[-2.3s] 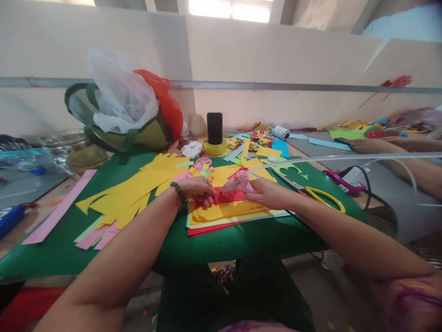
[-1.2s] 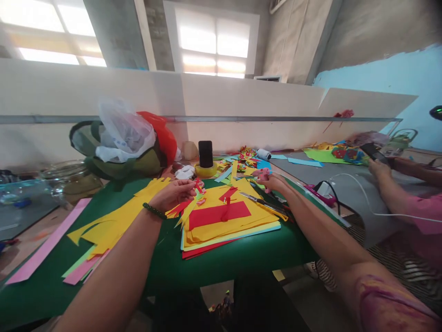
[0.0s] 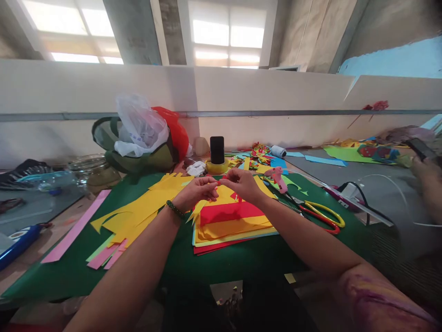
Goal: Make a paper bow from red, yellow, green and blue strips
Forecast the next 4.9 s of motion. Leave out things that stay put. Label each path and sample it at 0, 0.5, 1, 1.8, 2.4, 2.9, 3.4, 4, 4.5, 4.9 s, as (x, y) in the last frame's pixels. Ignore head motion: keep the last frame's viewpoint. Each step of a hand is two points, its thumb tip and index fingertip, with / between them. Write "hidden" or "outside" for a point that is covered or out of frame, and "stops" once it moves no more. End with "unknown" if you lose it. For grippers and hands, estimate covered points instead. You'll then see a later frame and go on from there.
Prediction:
multicoloured paper bow with tails: (208, 191) (208, 191) (208, 191) (208, 191) (208, 191) (208, 191) (208, 191) (209, 192) (212, 194) (216, 197)
small folded red paper strip: (218, 183) (221, 185) (222, 187) (222, 187) (213, 181) (210, 179) (182, 164) (189, 176) (178, 170) (189, 175)
left hand: (221, 184)/(217, 187) (224, 185)/(220, 188) (228, 188)/(221, 192) (229, 189)/(221, 193) (226, 182)/(222, 183) (225, 180)/(221, 182) (197, 165)/(191, 167) (200, 179)/(194, 179) (190, 171)/(186, 171) (202, 180)/(198, 179)
right hand: (220, 180)/(227, 184) (224, 181)/(230, 183) (225, 185)/(228, 176) (227, 187)/(227, 175) (225, 181)/(228, 172) (223, 182)/(226, 173) (234, 169)/(235, 166) (217, 185)/(223, 186) unknown

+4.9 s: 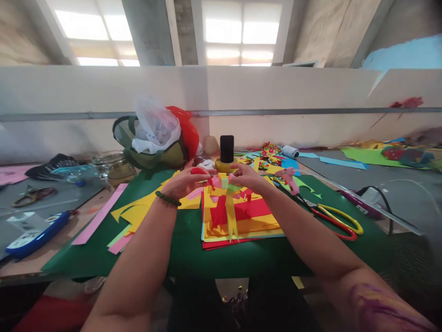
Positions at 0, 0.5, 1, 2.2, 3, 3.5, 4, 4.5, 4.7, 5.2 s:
pink hot glue gun: (287, 176) (287, 176) (287, 176) (287, 176) (272, 184) (257, 192) (242, 197) (254, 176) (253, 176) (312, 180)
multicoloured paper bow with tails: (227, 195) (226, 194) (225, 189) (229, 195) (231, 203) (232, 208) (230, 213) (231, 209) stops
small folded red paper strip: (200, 172) (212, 178) (214, 176) (211, 182) (213, 185) (215, 189) (215, 192) (215, 183) (211, 180) (159, 296)
left hand: (212, 177)/(208, 176) (226, 184)/(221, 183) (224, 182)/(216, 177) (223, 186)/(215, 186) (226, 196)/(218, 194) (228, 199)/(220, 198) (227, 204)/(219, 202) (227, 192)/(227, 184) (228, 189)/(220, 187) (178, 306)/(194, 319)

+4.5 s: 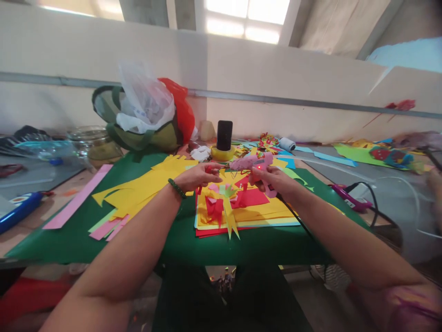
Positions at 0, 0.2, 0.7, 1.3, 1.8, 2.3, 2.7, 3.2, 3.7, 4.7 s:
pink hot glue gun: (254, 164) (253, 164) (313, 171) (264, 173) (243, 184) (235, 185) (236, 184) (240, 184) (236, 183) (243, 172)
small folded red paper strip: (211, 170) (207, 166) (146, 287) (140, 236) (206, 181) (209, 184) (208, 185) (209, 184) (208, 183) (202, 177)
left hand: (223, 180)/(224, 171) (224, 177)/(216, 175) (168, 297)/(185, 309) (156, 232)/(159, 228) (213, 189)/(212, 181) (210, 194)/(214, 185) (211, 194)/(215, 186) (211, 195)/(214, 183) (211, 194)/(213, 183) (210, 183)/(211, 178)
right hand: (248, 168)/(250, 183) (246, 168)/(248, 183) (312, 177)/(299, 190) (256, 184)/(257, 191) (236, 195)/(234, 195) (229, 195)/(238, 199) (230, 195)/(242, 200) (232, 194)/(243, 199) (232, 194)/(252, 198) (236, 183)/(247, 189)

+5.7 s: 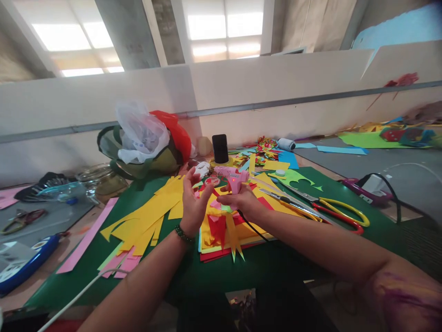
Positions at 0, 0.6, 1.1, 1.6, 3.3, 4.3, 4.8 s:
pink hot glue gun: (233, 176) (234, 176) (242, 166) (234, 174) (229, 182) stops
small folded red paper strip: (200, 189) (209, 190) (215, 201) (215, 197) stops
left hand: (207, 181)/(197, 168) (219, 193)/(215, 196) (220, 203)/(218, 205) (221, 199)/(218, 201) (219, 202)/(216, 202) (222, 204)/(220, 205) (219, 199)/(215, 201)
right hand: (216, 198)/(223, 191) (222, 193)/(229, 189) (228, 180)/(236, 182) (226, 189)/(233, 189) (225, 202)/(225, 196) (227, 205)/(229, 202) (227, 203)/(230, 199)

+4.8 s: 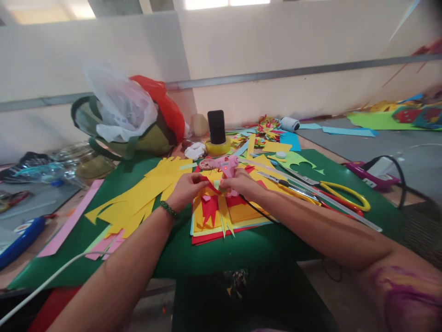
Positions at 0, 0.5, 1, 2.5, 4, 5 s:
left hand: (212, 182)/(209, 184) (213, 184)/(210, 187) (211, 183)/(208, 185) (202, 189)/(210, 186) (205, 179)/(198, 162) unknown

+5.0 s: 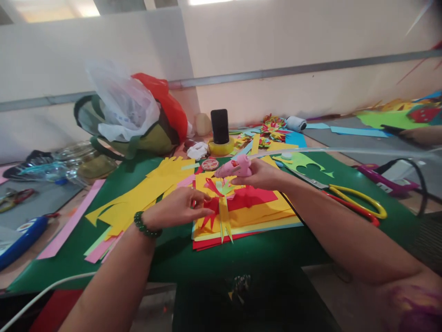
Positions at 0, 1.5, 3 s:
pink hot glue gun: (236, 167) (233, 181) (234, 180)
right hand: (230, 183)/(230, 176) (229, 199)/(224, 193) (231, 197)/(223, 192)

